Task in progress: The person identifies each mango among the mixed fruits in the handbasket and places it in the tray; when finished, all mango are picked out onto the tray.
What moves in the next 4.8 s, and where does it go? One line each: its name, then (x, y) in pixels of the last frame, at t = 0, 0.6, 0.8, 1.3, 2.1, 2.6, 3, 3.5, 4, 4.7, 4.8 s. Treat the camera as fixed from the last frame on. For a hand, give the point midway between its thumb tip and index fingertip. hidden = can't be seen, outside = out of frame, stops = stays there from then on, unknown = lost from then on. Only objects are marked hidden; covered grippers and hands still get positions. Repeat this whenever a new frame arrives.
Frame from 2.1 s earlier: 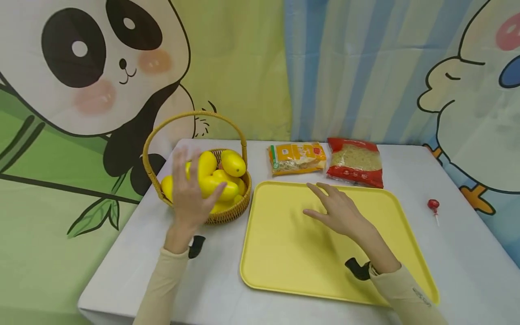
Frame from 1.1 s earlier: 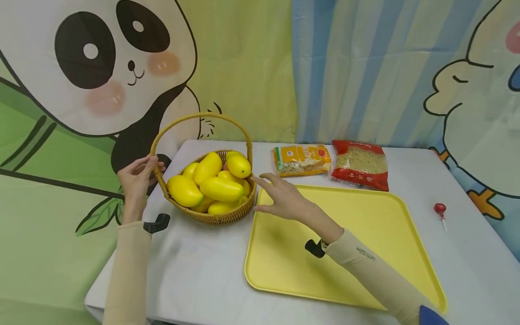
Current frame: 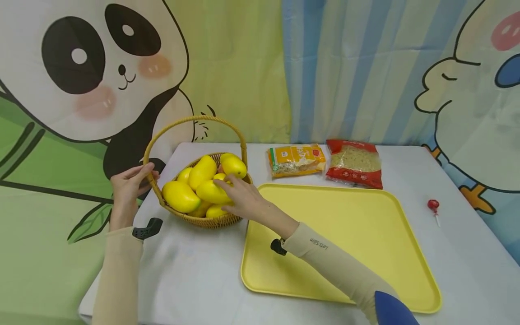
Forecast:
yellow mango: (214, 191) (215, 190) (221, 184) (266, 162) (273, 189) stops
right hand: (214, 196) (215, 191) (222, 185) (266, 164) (272, 188) (272, 191) (271, 190) (269, 187) (248, 173) (223, 171) (223, 171)

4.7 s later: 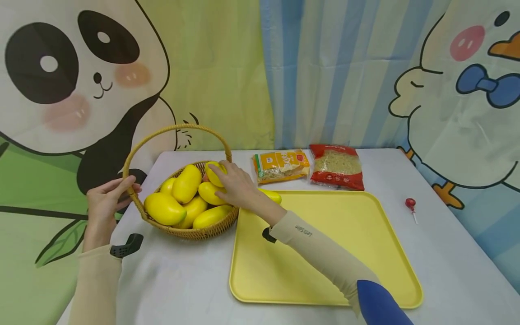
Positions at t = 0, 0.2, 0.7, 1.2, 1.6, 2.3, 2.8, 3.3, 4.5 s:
yellow mango: (217, 174) (216, 174) (216, 173) (215, 173) (215, 174) (216, 173) (238, 176) (251, 193) (258, 214)
right hand: (209, 179) (208, 179) (208, 177) (210, 175) (210, 177) (213, 175) (235, 180) (249, 197) (258, 220)

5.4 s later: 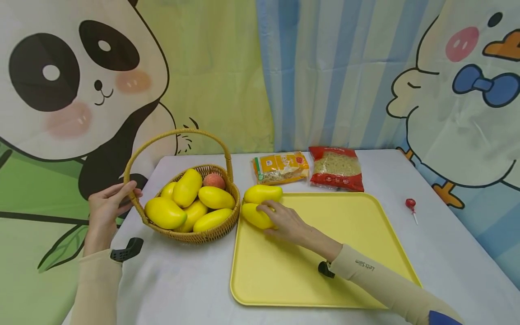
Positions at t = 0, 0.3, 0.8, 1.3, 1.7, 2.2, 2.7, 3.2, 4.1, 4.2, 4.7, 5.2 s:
yellow mango: (258, 216) (258, 219) (258, 236) stops
yellow mango: (216, 198) (216, 198) (216, 198) (216, 198) (213, 197) (210, 198) (209, 198) (208, 194) (232, 183) (238, 185) (251, 204) (253, 207)
right hand: (258, 221) (257, 221) (246, 210) (216, 197) (205, 197) (203, 198) (202, 197) (202, 195) (224, 184) (230, 187) (245, 206) (247, 210)

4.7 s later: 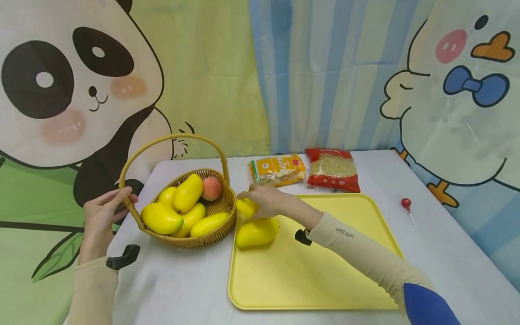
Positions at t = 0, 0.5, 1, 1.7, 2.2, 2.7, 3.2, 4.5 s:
yellow mango: (248, 207) (250, 210) (249, 210) (253, 217) (253, 222) stops
right hand: (242, 209) (244, 213) (244, 213) (240, 212) (209, 210) (201, 223) (201, 226) (193, 223)

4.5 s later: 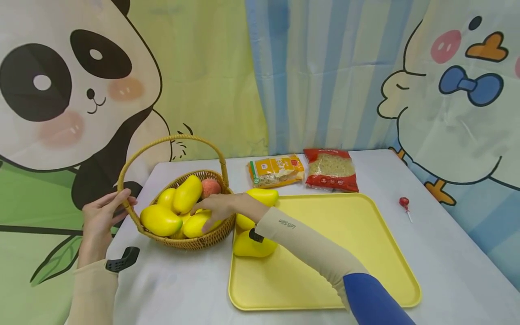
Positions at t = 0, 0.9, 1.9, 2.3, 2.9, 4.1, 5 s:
yellow mango: (201, 225) (219, 198) (291, 190) (294, 199) (291, 201) (297, 201) (297, 201)
right hand: (193, 225) (212, 197) (285, 189) (289, 197) (287, 202) (274, 195) (181, 217)

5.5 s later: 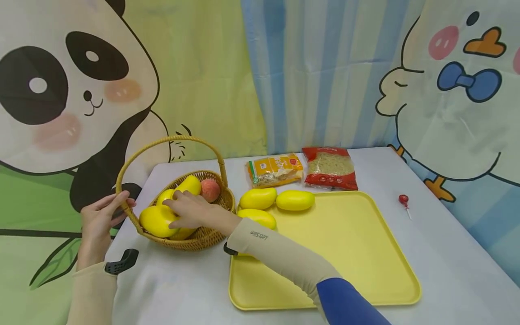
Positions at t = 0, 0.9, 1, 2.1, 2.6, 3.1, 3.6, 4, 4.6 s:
yellow mango: (159, 221) (157, 221) (157, 221) (164, 224) (192, 203) (245, 199) (277, 203) (291, 214) (295, 220)
right hand: (161, 217) (153, 224) (153, 224) (161, 224) (196, 205) (246, 200) (278, 204) (292, 214) (296, 221)

